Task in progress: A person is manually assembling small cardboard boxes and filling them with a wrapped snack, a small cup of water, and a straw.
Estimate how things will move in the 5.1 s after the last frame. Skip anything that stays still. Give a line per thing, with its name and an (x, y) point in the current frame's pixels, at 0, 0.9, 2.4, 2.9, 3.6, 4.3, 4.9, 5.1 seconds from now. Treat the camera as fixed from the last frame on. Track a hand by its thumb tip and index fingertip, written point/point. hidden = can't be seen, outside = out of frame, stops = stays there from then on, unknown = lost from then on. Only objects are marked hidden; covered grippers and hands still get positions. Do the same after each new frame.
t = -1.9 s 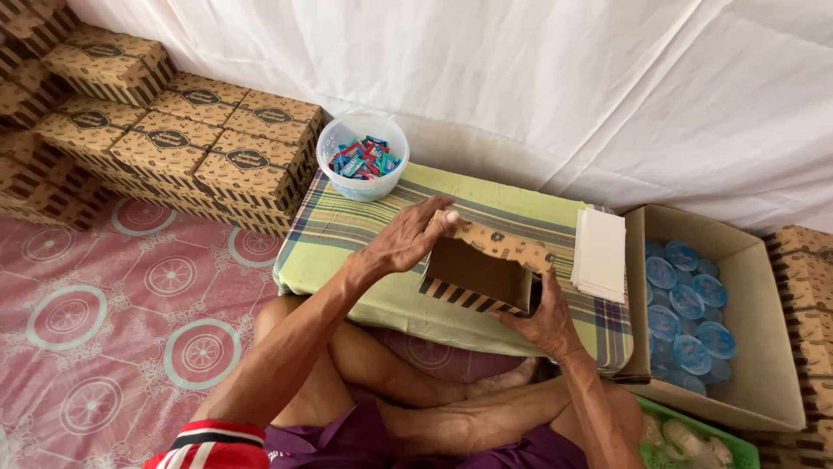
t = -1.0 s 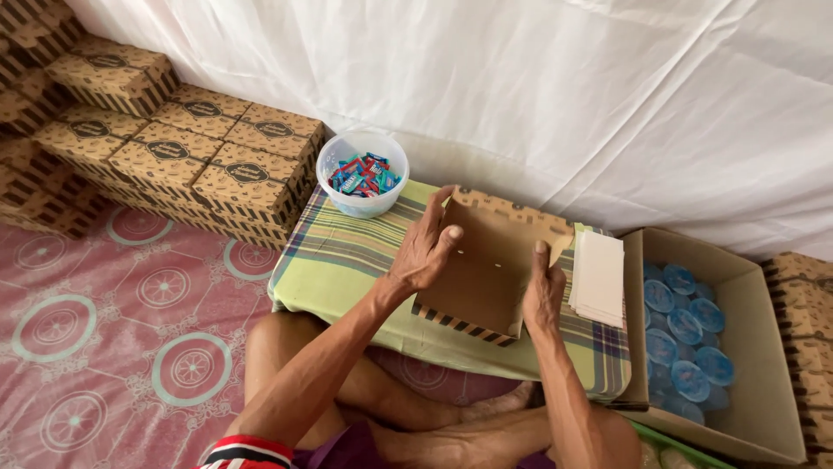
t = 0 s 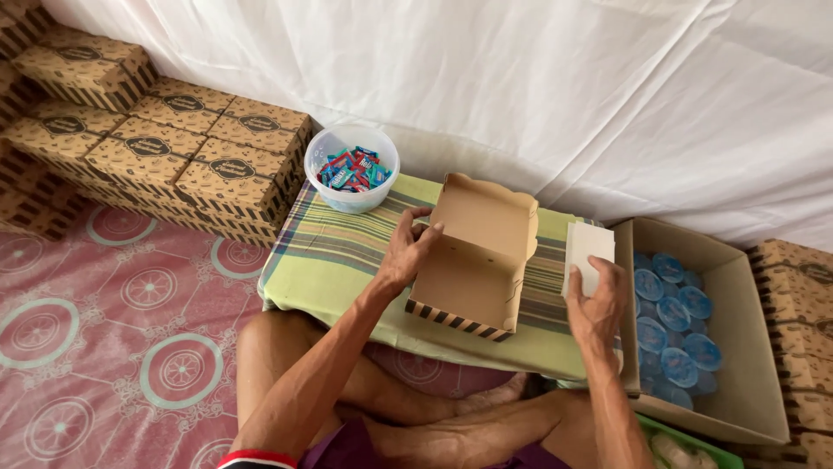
white folded paper napkin: (591, 254) (593, 255) (453, 284) (460, 286) (461, 281) (467, 285) stops
left hand: (439, 226)/(431, 214) (437, 230)/(435, 220) (434, 226)/(433, 223) (435, 227)/(434, 224) (434, 231)/(436, 225) (438, 229)/(440, 237) stops
right hand: (574, 268)/(589, 256) (595, 269)/(597, 272) (477, 295)/(479, 295) (467, 348)/(494, 323) (464, 329)/(488, 317) (464, 341)/(474, 292) (545, 271)/(549, 257) (548, 271)/(550, 258)

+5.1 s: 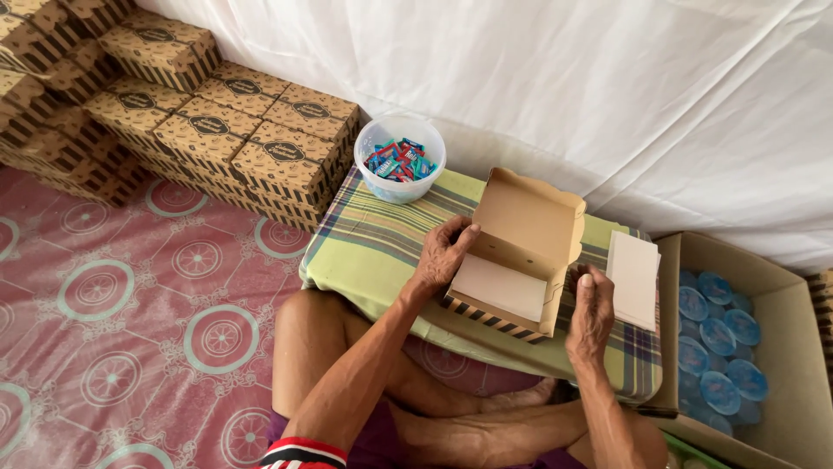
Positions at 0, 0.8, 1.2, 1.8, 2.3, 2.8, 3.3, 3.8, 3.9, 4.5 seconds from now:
water cup with blue lid: (720, 392) (720, 392) (720, 392) hidden hidden hidden hidden (722, 379) (728, 379) (771, 291)
right hand: (587, 278)/(588, 266) (736, 322)/(753, 318) (691, 334)/(705, 330) (674, 362)/(697, 370) (684, 375)/(706, 374) (700, 376)/(723, 389) (697, 386)/(732, 386) (705, 412)/(733, 380) (709, 409)/(740, 385) (755, 338)/(805, 294)

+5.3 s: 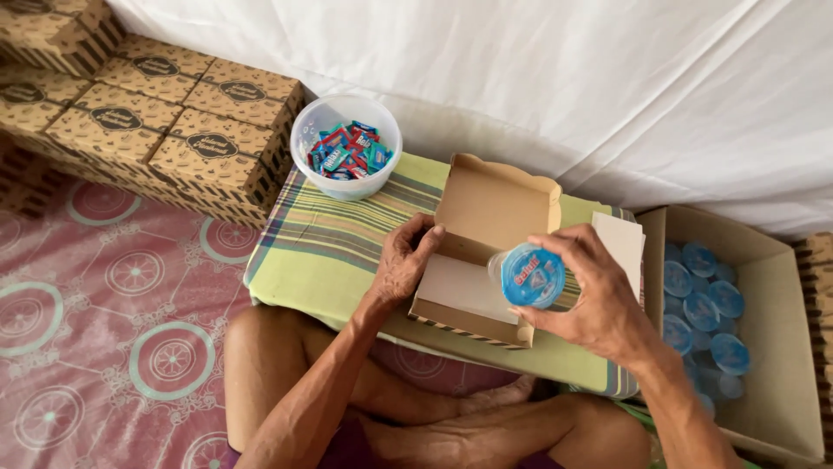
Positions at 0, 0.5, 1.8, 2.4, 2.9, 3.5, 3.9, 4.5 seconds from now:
water cup with blue lid: (527, 275) (510, 288) (505, 294) (503, 297) stops
left hand: (438, 232)/(442, 236) (439, 229)/(444, 232) (489, 302)/(477, 305) (487, 315)/(471, 315) (485, 315)/(470, 317) (489, 305)/(483, 310) (414, 236)/(414, 249) (427, 256)/(422, 254)
right hand: (523, 313)/(530, 239) (486, 308)/(528, 260) (516, 308)/(512, 302) (512, 315)/(516, 317) (510, 316)/(517, 323) (521, 316)/(525, 312) (611, 312)/(614, 308) (619, 322)/(623, 322)

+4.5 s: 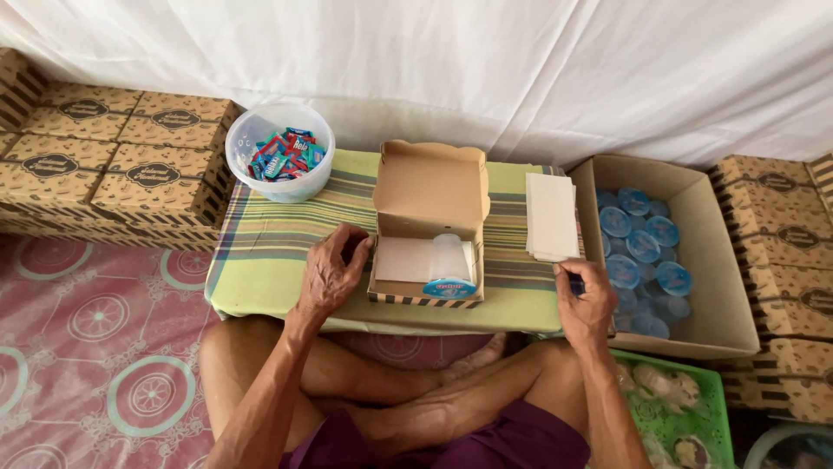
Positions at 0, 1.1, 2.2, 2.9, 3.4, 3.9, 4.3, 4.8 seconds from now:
thin wrapped straw: hidden hidden (640, 256) (488, 270) (476, 258) (472, 261) hidden hidden
right hand: (558, 267)/(560, 266) (607, 308)/(614, 310) (630, 279)/(637, 279) (484, 280)/(492, 272) (470, 273)/(483, 268) (471, 267)/(479, 269) (473, 293)/(479, 286) (468, 310)/(482, 300)

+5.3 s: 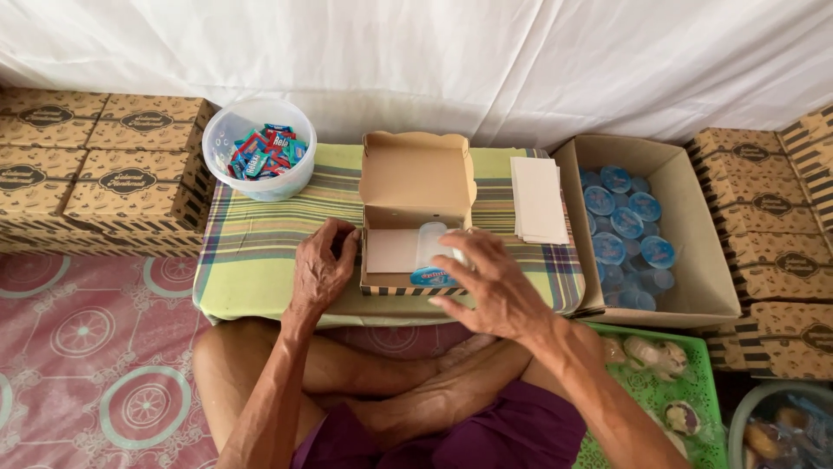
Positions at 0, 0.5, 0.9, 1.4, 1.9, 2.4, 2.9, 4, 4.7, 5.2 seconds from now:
wrapped vanilla snack cake: hidden hidden hidden hidden hidden hidden hidden (717, 323) (416, 233) (382, 228)
left hand: (356, 234)/(356, 237) (359, 234)/(357, 236) (359, 236)/(359, 237) (356, 235)/(357, 237) (357, 238)/(356, 237) (340, 238)/(338, 234) (331, 236)/(328, 233) (347, 243)/(350, 234) (360, 236)/(353, 218) (379, 221)/(366, 200)
right hand: (436, 297)/(433, 261) (430, 289)/(419, 267) (425, 290)/(421, 267) (423, 291)/(421, 264) (428, 299)/(431, 262) (667, 353)/(694, 337) (755, 441)/(784, 442) (675, 332)/(774, 326) (399, 252)/(439, 203) (393, 272)/(414, 209)

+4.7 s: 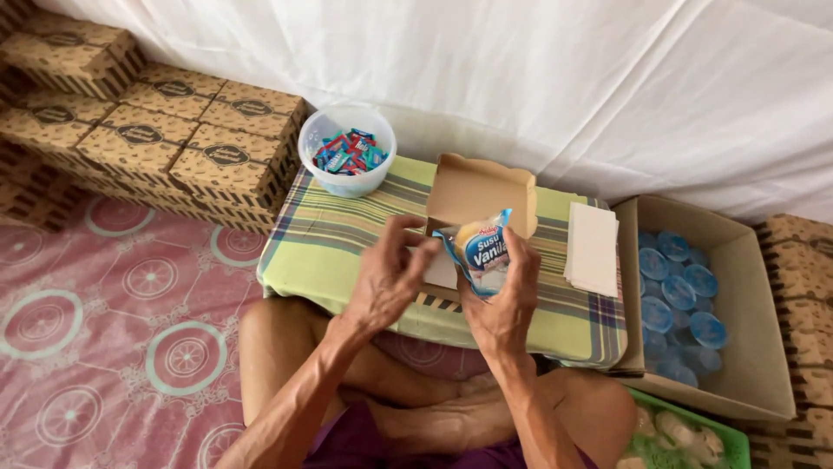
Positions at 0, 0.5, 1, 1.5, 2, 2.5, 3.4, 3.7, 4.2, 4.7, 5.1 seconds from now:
wrapped vanilla snack cake: (480, 253) (449, 241) (449, 251) (451, 253) (451, 256) (458, 261) (457, 258) (458, 257) (461, 264) (461, 265) (460, 255)
left hand: (432, 243)/(427, 227) (447, 234)/(438, 214) (453, 235)/(454, 226) (445, 236)/(440, 230) (431, 258)/(446, 239) (443, 258)/(459, 231) (451, 269)/(452, 253) (451, 266)/(452, 250) (452, 264)/(462, 246) (453, 265)/(462, 245) (411, 213)/(413, 215)
right hand: (459, 267)/(509, 229) (452, 283)/(484, 230) (461, 269)/(464, 225) (467, 273)/(471, 259) (470, 278)/(471, 267) (476, 272)/(477, 266) (463, 280)/(469, 257) (465, 289)/(467, 267) (454, 302)/(468, 273) (454, 302)/(468, 274) (502, 325)/(531, 286)

